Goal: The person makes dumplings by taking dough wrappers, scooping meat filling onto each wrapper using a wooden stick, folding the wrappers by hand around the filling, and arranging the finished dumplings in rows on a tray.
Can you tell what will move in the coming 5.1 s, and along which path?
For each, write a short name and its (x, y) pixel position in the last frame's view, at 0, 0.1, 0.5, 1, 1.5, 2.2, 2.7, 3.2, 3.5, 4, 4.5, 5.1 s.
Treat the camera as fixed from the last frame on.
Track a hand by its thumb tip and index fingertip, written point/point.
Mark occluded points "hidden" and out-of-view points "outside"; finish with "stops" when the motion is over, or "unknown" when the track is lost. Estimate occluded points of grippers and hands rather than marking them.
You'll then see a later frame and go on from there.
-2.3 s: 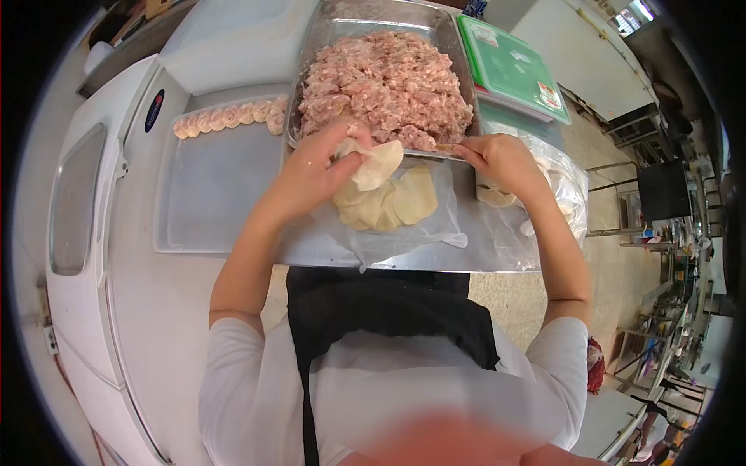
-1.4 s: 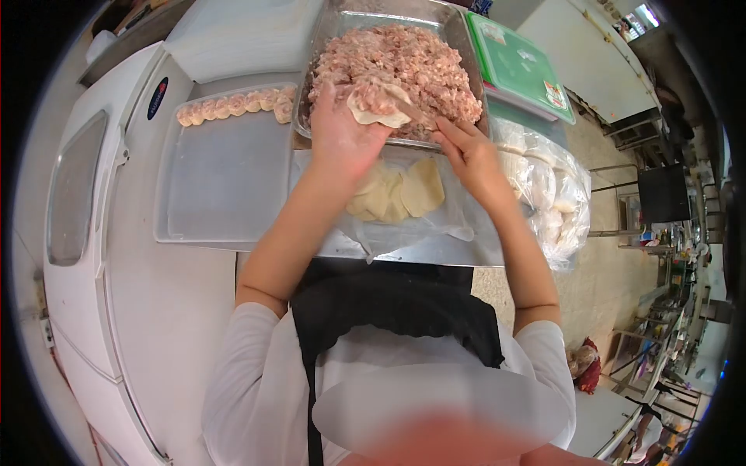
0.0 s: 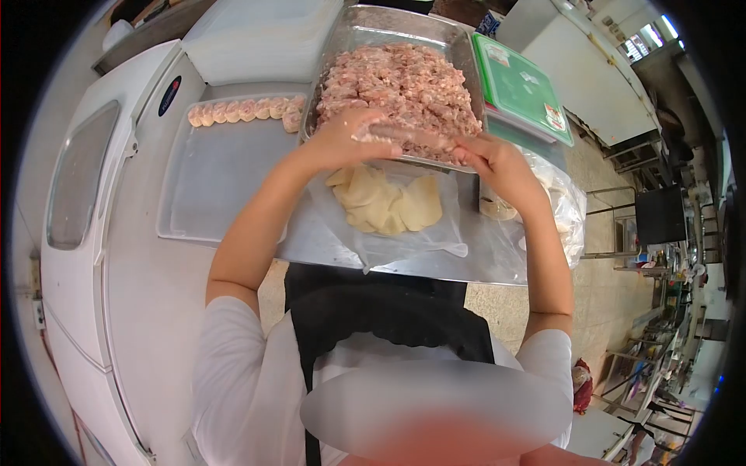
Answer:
flat wooden stick: (414, 136) (415, 121) (442, 118) (406, 124) (413, 108) (442, 99) (457, 137) (473, 162) (466, 163) (446, 128) (449, 105) (425, 121)
dough wrapper / dumpling: (371, 132) (367, 123) (368, 118) (360, 124) (281, 113) (277, 120) stops
dough wrapper / dumpling: (421, 203) (421, 203) (421, 203) (421, 203) (421, 203) (421, 203) (421, 203) (428, 203) (418, 187) (392, 181) (410, 103) (364, 100)
left hand: (391, 155)/(380, 123) (387, 138)/(368, 110) (392, 141)/(390, 103) (385, 151)/(378, 124) (301, 130)/(287, 104) (281, 129)/(274, 86) (326, 150)/(330, 115) (426, 215)/(429, 205) (414, 196)/(416, 182) (390, 177)/(387, 168) (388, 80)/(409, 80) (321, 71)/(359, 70)
right hand: (460, 155)/(457, 142) (463, 151)/(464, 135) (486, 151)/(484, 136) (457, 146)/(456, 131) (442, 138)/(436, 135) (455, 131)/(443, 128) (498, 145)/(501, 141) (493, 167)/(504, 172) (477, 163)/(490, 173) (459, 133)/(456, 156) (466, 127)/(447, 136) (471, 150)/(468, 136)

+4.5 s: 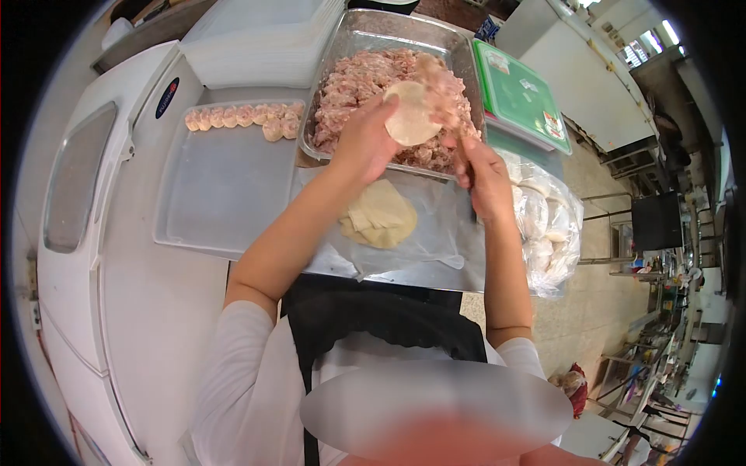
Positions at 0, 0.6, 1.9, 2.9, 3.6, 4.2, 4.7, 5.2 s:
flat wooden stick: (450, 116) (425, 133) (431, 142) (431, 136) (398, 142) (450, 111) (458, 105) (413, 133)
dough wrapper / dumpling: (410, 113) (364, 109) (369, 131) (370, 132) (363, 129) (241, 126) (257, 128) (257, 130)
left hand: (389, 90)/(410, 90) (321, 79)/(359, 79) (388, 148)/(369, 112) (392, 158)/(389, 132) (393, 153)/(388, 115) (250, 136)/(232, 105) (262, 137)/(250, 97) (407, 214)/(420, 172)
right hand: (466, 139)/(446, 148) (471, 163)/(468, 148) (468, 165)/(468, 150) (469, 170)/(464, 154) (439, 173)/(437, 158) (464, 146)/(448, 145) (468, 144)/(452, 144) (457, 157)/(456, 142)

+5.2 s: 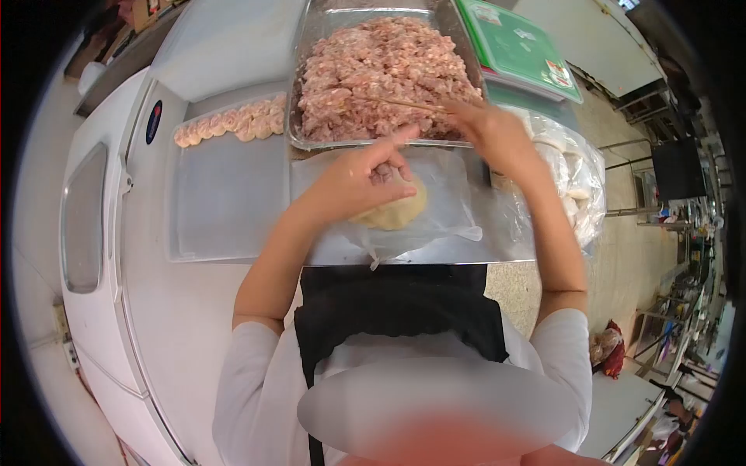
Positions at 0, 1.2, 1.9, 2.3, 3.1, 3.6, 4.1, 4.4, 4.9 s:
flat wooden stick: (402, 104) (470, 93) (458, 131) (418, 89) (401, 91) (417, 67) (401, 107) (403, 91) (402, 74)
dough wrapper / dumpling: (395, 196) (390, 101) (335, 98) (380, 72) (359, 94) (340, 77) (358, 99) (358, 100) (349, 94)
left hand: (407, 194)/(415, 145) (387, 92)/(386, 85) (315, 89)/(319, 77) (330, 53)/(366, 40) (299, 64)/(340, 53) (319, 61)/(338, 52) (385, 117)/(371, 82) (385, 114)/(375, 90) (351, 96)/(376, 65)
right hand: (455, 121)/(451, 106) (487, 102)/(468, 113) (472, 131)/(478, 142) (432, 109)/(432, 94) (451, 124)/(443, 106) (456, 92)/(450, 79) (450, 133)/(443, 112) (450, 120)/(446, 103) (446, 116)/(445, 97)

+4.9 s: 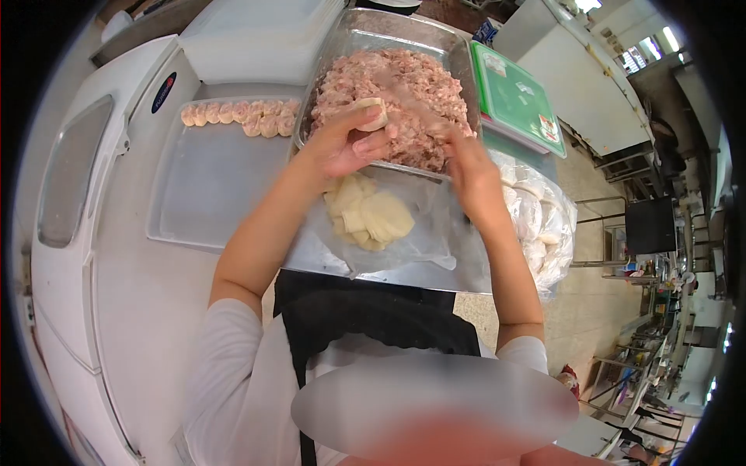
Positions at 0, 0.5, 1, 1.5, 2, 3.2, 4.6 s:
flat wooden stick: (417, 107) (420, 150) (441, 148) (432, 138) (422, 129) (436, 95) (484, 161)
dough wrapper / dumpling: (368, 114) (377, 137) (392, 138) (387, 128) (361, 128) (239, 118) (241, 125)
left hand: (374, 116)/(396, 94) (397, 162)/(402, 123) (408, 163)/(402, 137) (399, 155)/(395, 114) (382, 158)/(373, 127) (245, 131)/(231, 92) (385, 204)/(381, 195)
right hand: (447, 151)/(449, 135) (448, 174)/(445, 158) (484, 179)/(481, 160) (478, 167)/(478, 151) (462, 161)/(456, 147) (451, 139)/(437, 134) (521, 167)/(521, 169)

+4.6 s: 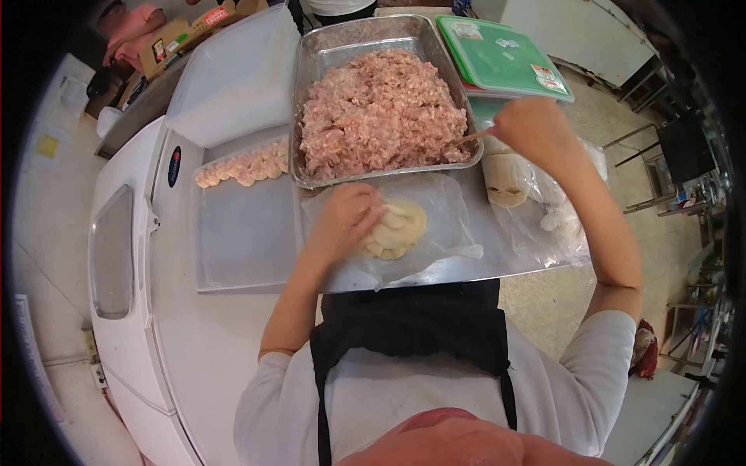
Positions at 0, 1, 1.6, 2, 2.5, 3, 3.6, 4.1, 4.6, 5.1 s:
flat wooden stick: (471, 137) (464, 155) (460, 155) (420, 109) (382, 129) (395, 103) (386, 134) (418, 125) (389, 123) (373, 147)
dough wrapper / dumpling: (394, 218) (366, 192) (386, 214) (380, 136) (340, 118) (341, 121) (338, 141) (345, 144) (332, 142) (323, 152)
left hand: (383, 214)/(379, 206) (359, 174)/(362, 169) (381, 205)/(387, 195) (348, 117)/(379, 113) (280, 108)/(327, 89) (326, 115)/(336, 93) (365, 156)/(361, 132) (373, 156)/(359, 118) (361, 159)/(351, 135) (357, 166)/(348, 136)
right hand: (512, 131)/(513, 132) (482, 158)/(497, 153) (474, 154)/(489, 156) (440, 124)/(436, 136) (430, 152)/(424, 132) (442, 133)/(437, 118) (436, 143)/(430, 126) (465, 149)/(460, 132) (447, 144)/(445, 126) (427, 161)/(423, 140)

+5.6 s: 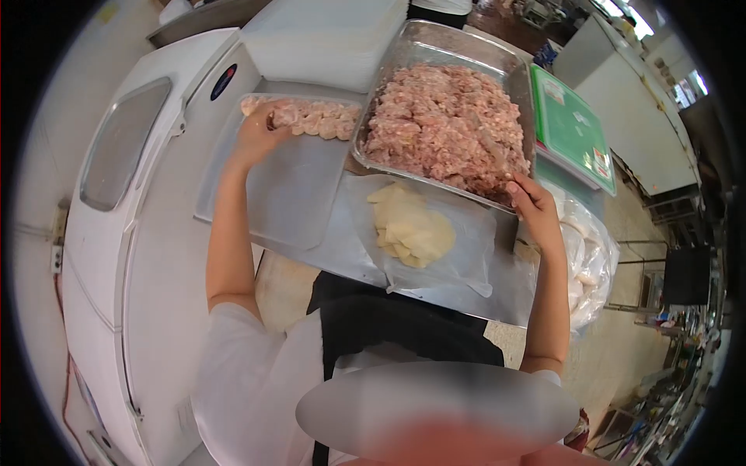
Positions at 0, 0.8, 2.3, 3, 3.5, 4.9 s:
flat wooden stick: (498, 155) (499, 147) (517, 196) (505, 201) (487, 167) (465, 148)
dough wrapper / dumpling: hidden hidden (425, 223) (449, 223) (437, 186) (421, 128)
left hand: (291, 131)/(286, 108) (283, 132)/(277, 98) (421, 233)/(426, 213) (444, 221)/(446, 212) (431, 167)/(439, 157) (381, 83)/(424, 96)
right hand: (512, 185)/(508, 178) (506, 182)/(501, 176) (538, 201)/(544, 207) (526, 210)/(537, 214) (489, 190)/(477, 187) (506, 196)/(512, 177)

